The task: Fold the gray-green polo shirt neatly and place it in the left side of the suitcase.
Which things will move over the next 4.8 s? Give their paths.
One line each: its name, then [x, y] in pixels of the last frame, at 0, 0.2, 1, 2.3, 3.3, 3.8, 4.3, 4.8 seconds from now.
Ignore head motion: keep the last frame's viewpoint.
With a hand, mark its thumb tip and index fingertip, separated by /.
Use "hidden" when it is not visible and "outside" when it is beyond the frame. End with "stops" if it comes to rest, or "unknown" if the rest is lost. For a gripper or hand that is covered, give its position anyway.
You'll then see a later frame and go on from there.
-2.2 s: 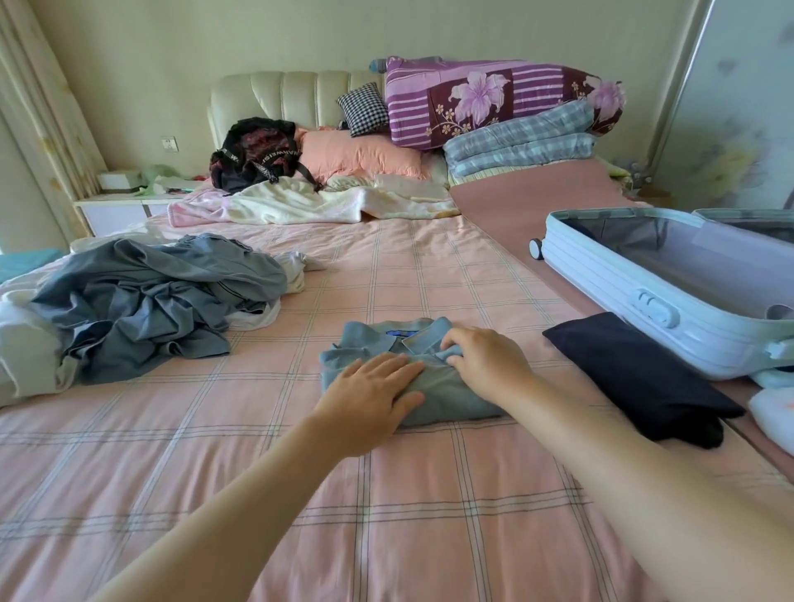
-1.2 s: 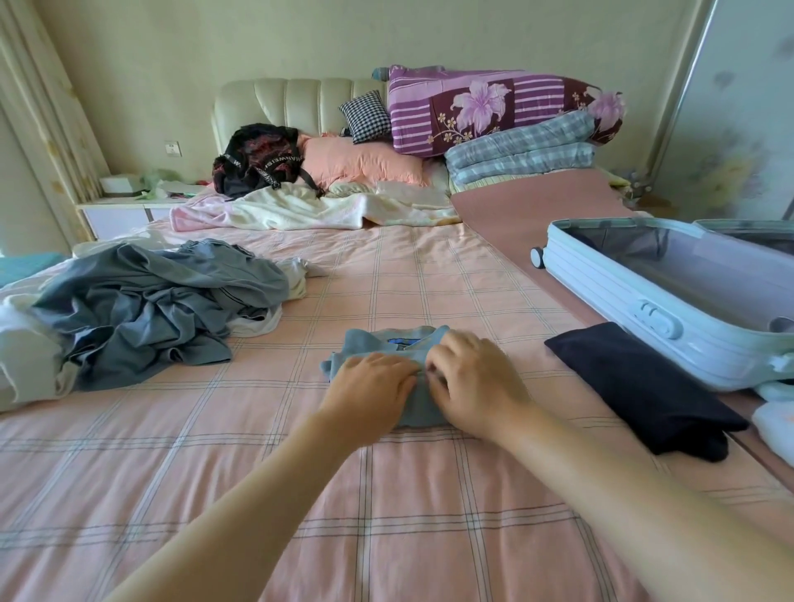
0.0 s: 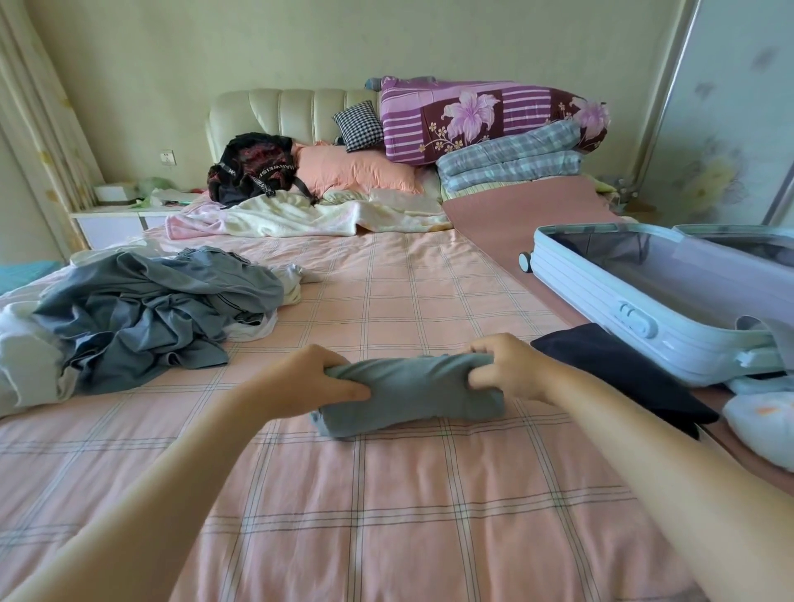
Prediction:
gray-green polo shirt with blue label: [409, 392] [408, 366] [384, 379] [376, 458] [710, 251] [720, 235] [690, 299] [681, 315]
left hand: [368, 390]/[343, 396] [358, 340]/[342, 325] [369, 350]/[350, 376] [350, 392]/[314, 364] [615, 233]/[617, 215] [631, 237]/[612, 209] [638, 276]/[646, 267] [631, 293]/[637, 292]
right hand: [471, 383]/[475, 380] [455, 339]/[466, 337] [421, 408]/[411, 341] [378, 407]/[396, 396] [638, 247]/[631, 242] [670, 237]/[677, 231] [647, 292]/[648, 277] [655, 309]/[641, 293]

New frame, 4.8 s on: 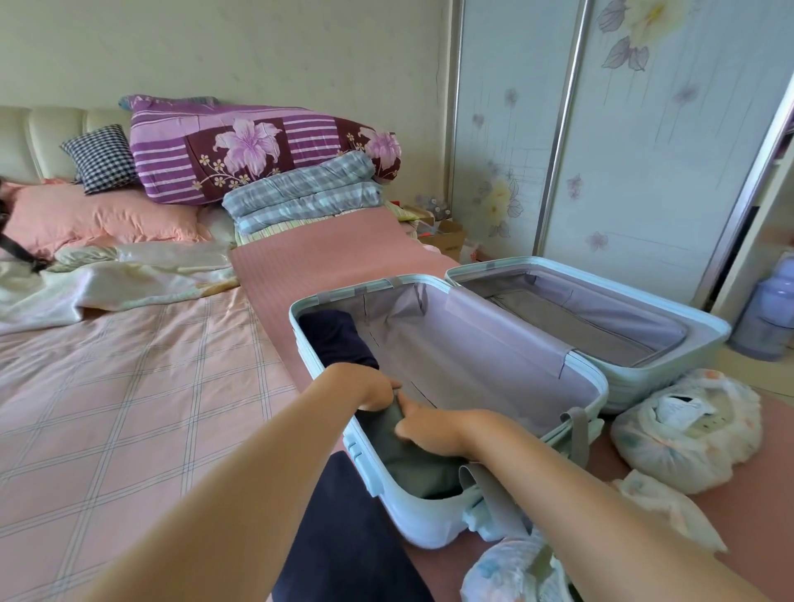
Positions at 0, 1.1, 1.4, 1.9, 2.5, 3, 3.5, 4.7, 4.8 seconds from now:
gray-green polo shirt with blue label: [407, 453] [402, 439] [384, 468] stops
folded black garment: [347, 546] [347, 546] [347, 546] [322, 582] outside [266, 582] [440, 352] [464, 416] [464, 419]
left hand: [382, 393]/[398, 379] [395, 433]/[396, 402] [348, 409]/[352, 381] [290, 574]/[279, 525] outside/[248, 543] [225, 553]/[205, 469] [412, 379]/[416, 345] [420, 380]/[429, 369] [423, 378]/[426, 376]
right hand: [396, 427]/[396, 388] [409, 473]/[395, 412] [380, 426]/[368, 405] [313, 598]/[329, 513] outside/[299, 560] [258, 540]/[262, 462] [451, 334]/[434, 293] [477, 404]/[459, 359] [477, 417]/[456, 373]

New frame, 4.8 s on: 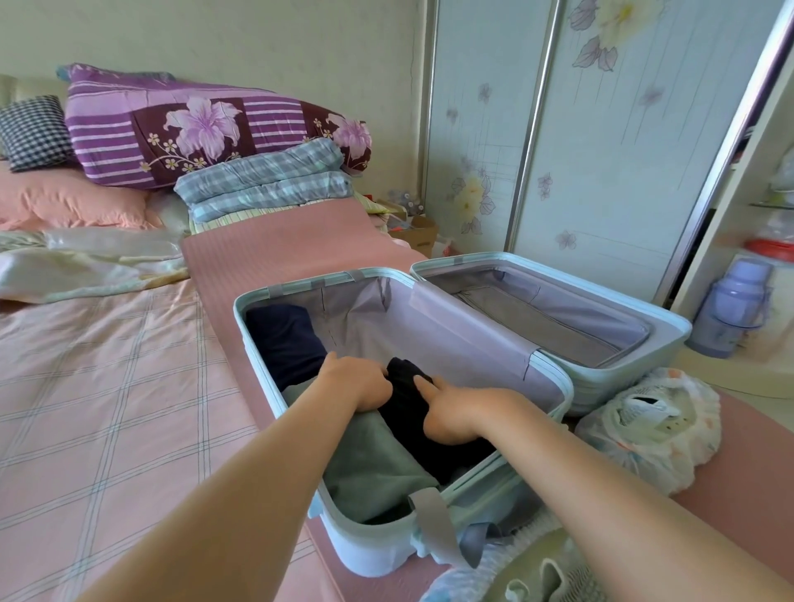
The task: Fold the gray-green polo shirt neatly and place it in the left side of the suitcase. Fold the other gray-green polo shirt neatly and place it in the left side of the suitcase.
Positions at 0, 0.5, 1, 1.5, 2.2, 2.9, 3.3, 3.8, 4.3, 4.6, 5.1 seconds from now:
folded black garment: [422, 425] [422, 425] [419, 424] [399, 410] stops
left hand: [380, 380]/[385, 376] [389, 386]/[401, 359] [370, 363]/[378, 344] outside unknown
right hand: [435, 422]/[415, 374] [421, 432]/[419, 379] [390, 400]/[392, 365] outside outside outside outside outside outside outside unknown

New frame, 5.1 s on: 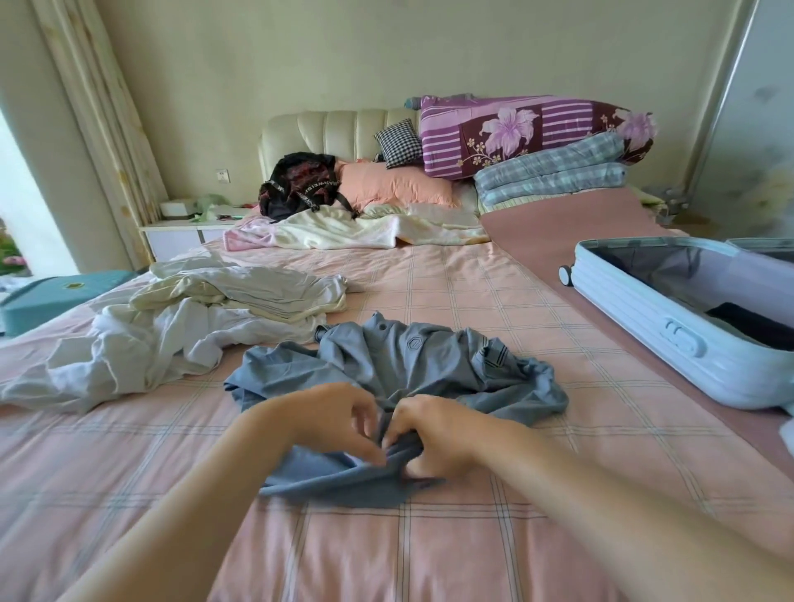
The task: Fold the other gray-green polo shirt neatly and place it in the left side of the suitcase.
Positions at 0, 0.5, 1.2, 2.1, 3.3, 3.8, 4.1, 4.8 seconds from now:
gray-green polo shirt with striped trim: [391, 403] [397, 415] [418, 483] [436, 445] [418, 447] [433, 437] [423, 436] [430, 417]
left hand: [386, 458]/[373, 433] [398, 454]/[377, 462] [350, 492]/[371, 490] [404, 334]/[411, 331] [365, 324]/[374, 323] [362, 344]/[378, 334] [385, 348]/[380, 347] [399, 293]/[385, 283]
right hand: [405, 463]/[386, 454] [515, 393]/[495, 403] [503, 483]/[490, 500] [531, 351]/[515, 357] [448, 352]/[466, 351] [494, 340]/[472, 318] [438, 333]/[416, 327] [450, 300]/[460, 314]

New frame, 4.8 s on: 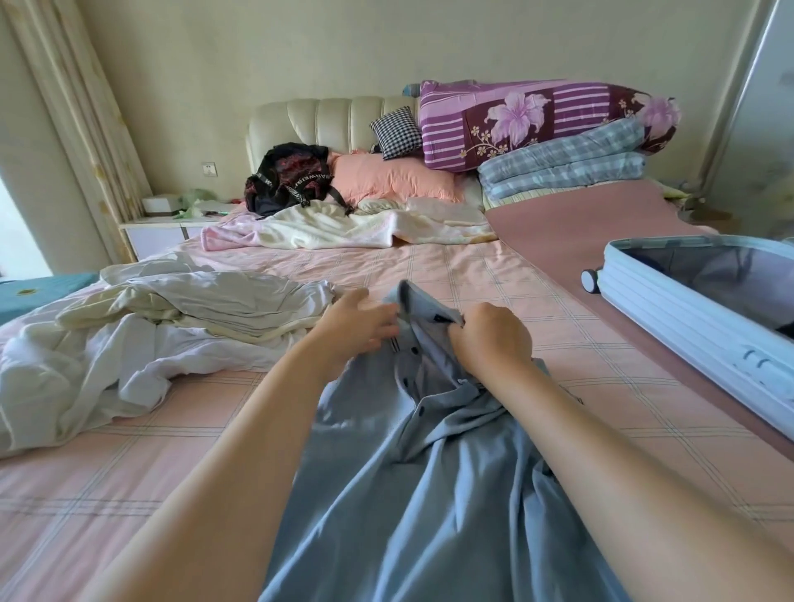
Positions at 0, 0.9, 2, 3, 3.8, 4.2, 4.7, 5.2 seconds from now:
gray-green polo shirt with striped trim: [434, 478] [398, 493] [432, 476] [470, 459] [461, 434] [484, 423] [483, 418] [469, 419]
left hand: [393, 311]/[376, 297] [246, 353]/[217, 331] [372, 339]/[390, 315] [462, 353]/[472, 332] [473, 330]/[493, 297] [492, 305]/[500, 304] [470, 295]/[488, 293] [348, 341]/[342, 346]
right hand: [459, 319]/[471, 338] [380, 396]/[382, 377] [486, 332]/[467, 318] [598, 369]/[576, 330] [581, 360]/[578, 345] [612, 356]/[601, 353] [548, 341]/[531, 328] [416, 322]/[408, 303]

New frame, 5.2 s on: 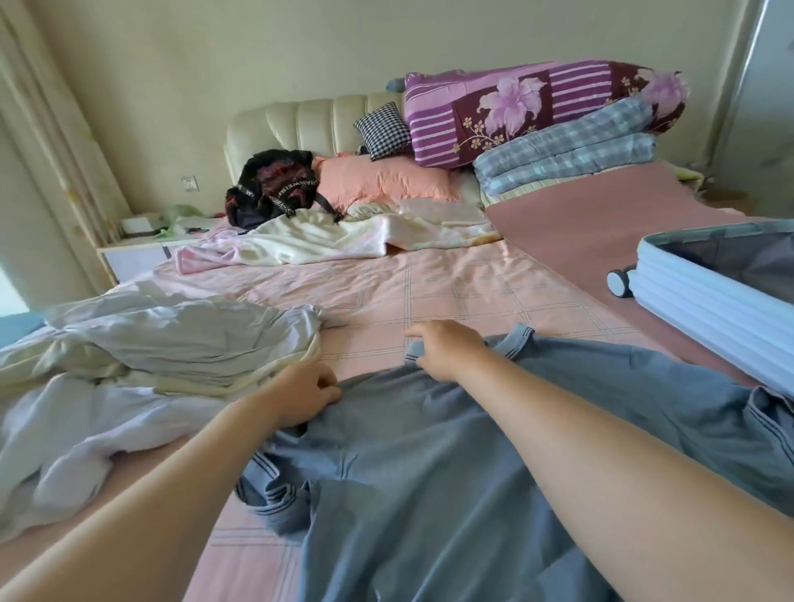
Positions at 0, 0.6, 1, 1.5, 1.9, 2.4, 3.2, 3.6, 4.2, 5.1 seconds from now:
gray-green polo shirt with striped trim: [496, 478] [506, 484] [489, 502] [471, 555] outside outside outside outside outside outside
left hand: [338, 384]/[331, 390] [288, 435]/[285, 401] [195, 433]/[223, 428] [166, 445]/[188, 442] outside/[338, 597] outside unknown
right hand: [420, 353]/[408, 329] [339, 388]/[346, 363] [268, 439]/[281, 409] [200, 518]/[188, 504] [405, 558]/[383, 583] unknown

